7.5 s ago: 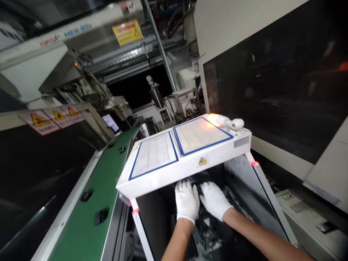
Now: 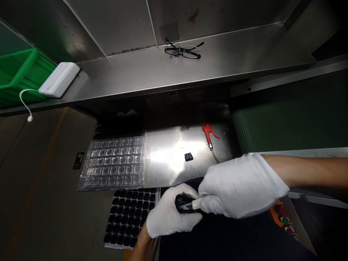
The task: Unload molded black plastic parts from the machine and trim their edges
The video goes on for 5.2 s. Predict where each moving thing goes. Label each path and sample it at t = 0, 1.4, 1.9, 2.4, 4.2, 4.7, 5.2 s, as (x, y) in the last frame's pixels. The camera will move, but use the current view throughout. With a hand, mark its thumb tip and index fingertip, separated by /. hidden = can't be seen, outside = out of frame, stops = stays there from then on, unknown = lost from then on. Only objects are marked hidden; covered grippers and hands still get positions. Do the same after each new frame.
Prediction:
black molded plastic housing: (185, 203) (187, 207) (190, 201) (188, 200) (206, 186) (173, 155) (170, 157)
black molded plastic housing: (189, 157) (189, 157) (189, 157) (189, 157) hidden (201, 153) (192, 169)
white-handled trimming knife: hidden hidden hidden (211, 188) hidden (211, 151) (193, 159)
left hand: (198, 219)/(197, 205) (210, 220)/(198, 210) (211, 214)/(200, 203) (211, 218)/(199, 197) (204, 189)/(209, 183) (175, 156)/(172, 153) (183, 156)/(192, 164)

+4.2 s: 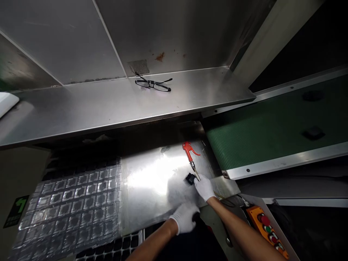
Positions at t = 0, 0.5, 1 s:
black molded plastic housing: (196, 217) (155, 185) (151, 196)
black molded plastic housing: hidden (184, 180) (177, 206)
white-handled trimming knife: hidden (195, 176) (177, 196)
left hand: (194, 220)/(198, 210) (158, 186)/(154, 182) (165, 195)/(177, 199)

